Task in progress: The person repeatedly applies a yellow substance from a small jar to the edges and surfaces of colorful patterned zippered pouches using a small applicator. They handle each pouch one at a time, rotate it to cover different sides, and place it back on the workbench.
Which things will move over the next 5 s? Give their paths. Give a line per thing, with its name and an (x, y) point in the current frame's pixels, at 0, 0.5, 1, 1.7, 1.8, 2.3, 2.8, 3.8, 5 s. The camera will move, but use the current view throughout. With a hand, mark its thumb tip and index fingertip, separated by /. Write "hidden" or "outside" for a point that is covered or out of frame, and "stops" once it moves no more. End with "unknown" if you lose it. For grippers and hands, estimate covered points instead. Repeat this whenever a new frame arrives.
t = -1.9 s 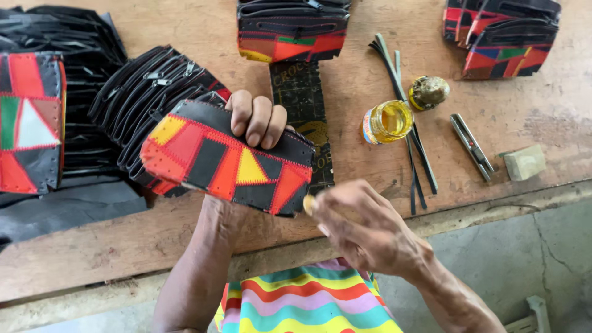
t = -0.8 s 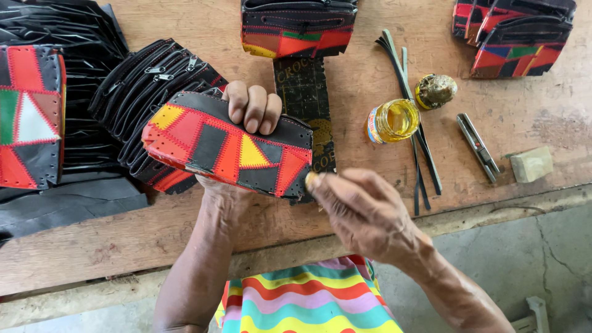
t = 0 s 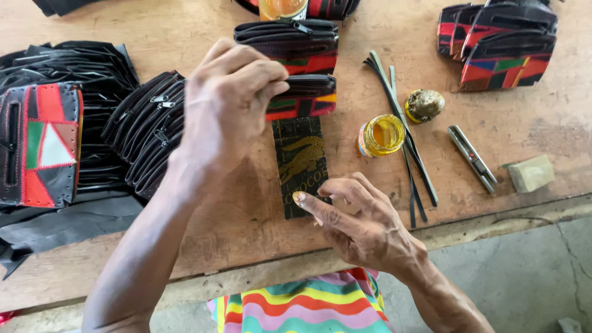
patchwork zippered pouch with yellow triangle: (291, 97) (302, 71) (301, 67) (288, 70) stops
patchwork zippered pouch with yellow stripe: (202, 159) (202, 159) (202, 159) (202, 159) (202, 159) (233, 180) (279, 173) (311, 150) (297, 166)
left hand: (288, 74)/(288, 69) (306, 61)/(302, 53) (299, 51)/(297, 37) (220, 154)/(232, 116) (229, 155)/(238, 126) (249, 159)/(240, 148) (305, 200)/(283, 126) (330, 169)/(323, 115) (307, 166)/(304, 122)
right hand: (324, 220)/(302, 197) (329, 206)/(311, 185) (330, 207)/(314, 183) (319, 195)/(315, 152) (318, 191)/(315, 146) (307, 203)/(339, 122) (315, 184)/(351, 118) (380, 177)/(386, 139) (328, 231)/(350, 138)

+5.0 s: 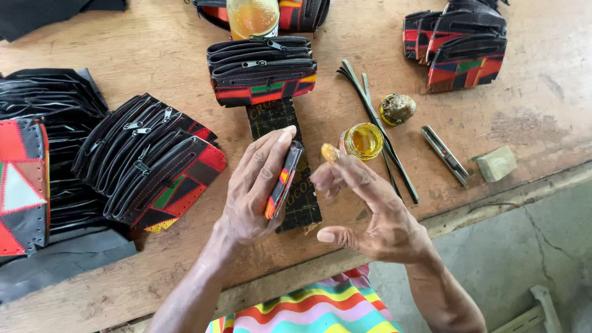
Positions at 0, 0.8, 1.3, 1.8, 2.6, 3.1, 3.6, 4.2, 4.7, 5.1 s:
patchwork zippered pouch with yellow stripe: (283, 180) (293, 177) (294, 174) (297, 163) (289, 157) (289, 156) (296, 152) (277, 160) (266, 157) (263, 155)
left hand: (292, 177)/(286, 136) (299, 180)/(297, 133) (300, 183)/(295, 129) (301, 171)/(293, 120) (281, 174)/(283, 116) (278, 172)/(284, 115) (293, 163)/(290, 108) (293, 169)/(302, 120) (294, 175)/(310, 126) (293, 173)/(306, 125)
right hand: (320, 240)/(333, 148) (323, 212)/(315, 173) (323, 206)/(311, 176) (325, 198)/(310, 181) (381, 173)/(378, 142) (380, 158)/(392, 133) (319, 213)/(316, 173) (337, 181)/(340, 139) (346, 181)/(335, 164) (334, 201)/(323, 179)

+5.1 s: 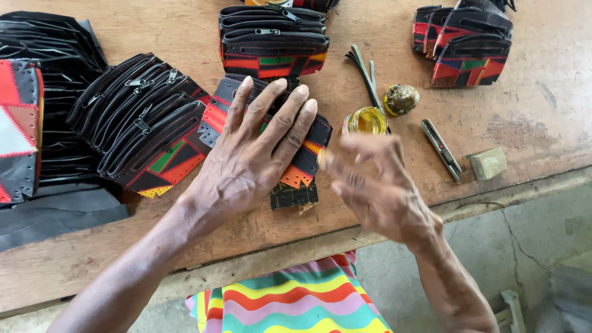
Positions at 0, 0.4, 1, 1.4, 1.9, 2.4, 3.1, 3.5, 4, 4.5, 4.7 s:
patchwork zippered pouch with yellow stripe: (265, 130) (260, 127) (254, 124) (255, 123) (268, 130) (273, 194) (261, 194) (261, 193) (258, 186) (256, 174) (257, 173)
left hand: (292, 154)/(311, 105) (281, 151)/(305, 99) (273, 148)/(295, 92) (274, 143)/(296, 91) (263, 144)/(290, 95) (284, 188)/(299, 177) (303, 208)/(306, 194) (305, 206)/(307, 194) (300, 195)/(306, 182) (297, 182)/(302, 172) (299, 181)/(305, 170)
right hand: (330, 186)/(322, 161) (332, 187)/(314, 171) (337, 179)/(320, 162) (335, 181)/(315, 165) (364, 168)/(375, 136) (358, 163)/(361, 128) (345, 229)/(338, 169) (343, 224)/(336, 174) (338, 208)/(331, 189) (347, 195)/(323, 186) (346, 188)/(322, 175)

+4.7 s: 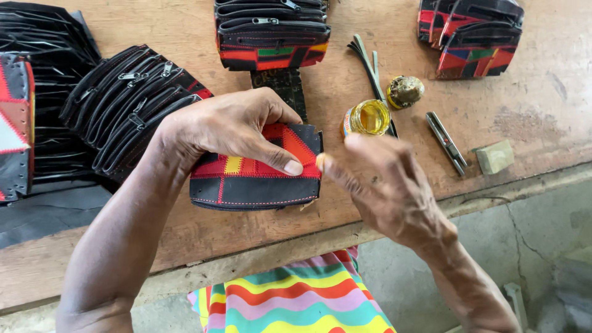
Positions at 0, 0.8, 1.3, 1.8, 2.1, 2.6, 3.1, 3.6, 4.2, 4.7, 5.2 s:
patchwork zippered pouch with yellow stripe: (256, 168) (276, 153) (294, 177) (299, 175) (299, 172) (282, 168) (284, 187) (296, 189) (293, 191) (292, 187) (291, 177)
left hand: (299, 177)/(306, 165) (301, 139)/(310, 126) (297, 169)/(325, 178) (285, 161)/(294, 157) (284, 157)/(291, 154) (278, 171)/(290, 154) (284, 178)/(295, 167) (294, 181)/(299, 166) (291, 183)/(301, 166) (291, 179)/(301, 163) (289, 170)/(295, 159)
right hand: (348, 183)/(323, 170) (336, 194)/(387, 106) (329, 170)/(374, 97) (330, 206)/(351, 133) (340, 210)/(351, 138) (376, 171)/(383, 128) (359, 160)/(360, 127) (422, 156)/(482, 120) (333, 230)/(345, 143) (327, 215)/(331, 162) (327, 197)/(319, 178)

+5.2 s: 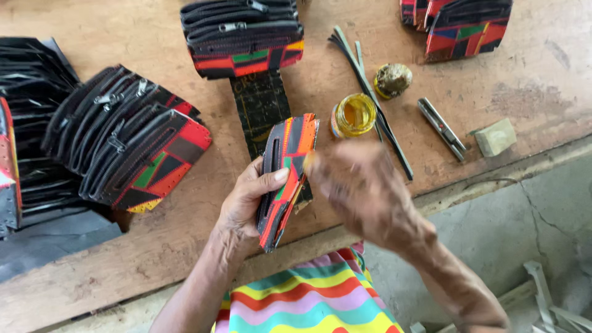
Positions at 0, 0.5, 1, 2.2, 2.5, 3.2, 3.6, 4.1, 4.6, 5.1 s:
patchwork zippered pouch with yellow stripe: (287, 179) (289, 189) (284, 163) (286, 143) (285, 141) (281, 133) (284, 137) (286, 142) (293, 160) (293, 168)
left hand: (284, 173)/(290, 161) (286, 181)/(295, 164) (277, 165)/(288, 150) (285, 165)/(286, 121) (285, 161)/(284, 121) (283, 155)/(281, 119) (285, 158)/(285, 120) (284, 163)/(286, 121) (288, 174)/(291, 126) (290, 184)/(285, 131)
right hand: (324, 197)/(311, 179) (317, 191)/(323, 137) (325, 223)/(323, 189) (386, 193)/(427, 123) (312, 236)/(301, 166) (317, 185)/(321, 155) (326, 189)/(299, 189) (311, 194)/(297, 170) (334, 177)/(328, 149) (358, 153)/(354, 121)

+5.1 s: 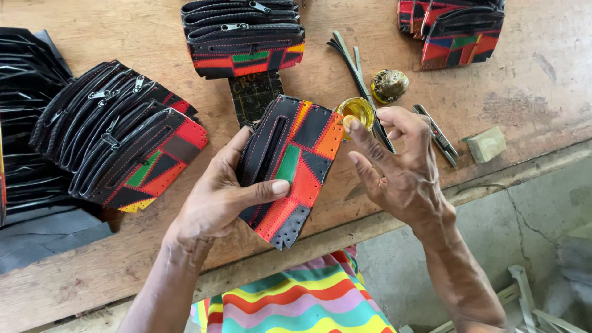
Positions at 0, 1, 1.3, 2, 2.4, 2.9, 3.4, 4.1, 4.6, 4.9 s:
patchwork zippered pouch with yellow stripe: (290, 170) (284, 156) (285, 148) (275, 134) (270, 127) (250, 153) (259, 179) (264, 192) (266, 186) (264, 177)
left hand: (287, 186)/(282, 132) (284, 172)/(275, 118) (288, 166)/(276, 110) (284, 150)/(264, 93) (279, 143)/(254, 91) (250, 154)/(237, 135) (262, 218)/(252, 187) (264, 231)/(260, 200) (267, 224)/(262, 193) (267, 219)/(259, 186)
right hand: (354, 156)/(351, 125) (331, 196)/(320, 180) (336, 197)/(319, 175) (341, 207)/(311, 201) (337, 214)/(306, 205) (363, 153)/(369, 125) (381, 183)/(408, 136) (338, 234)/(330, 164) (328, 224)/(333, 134) (332, 251)/(316, 193)

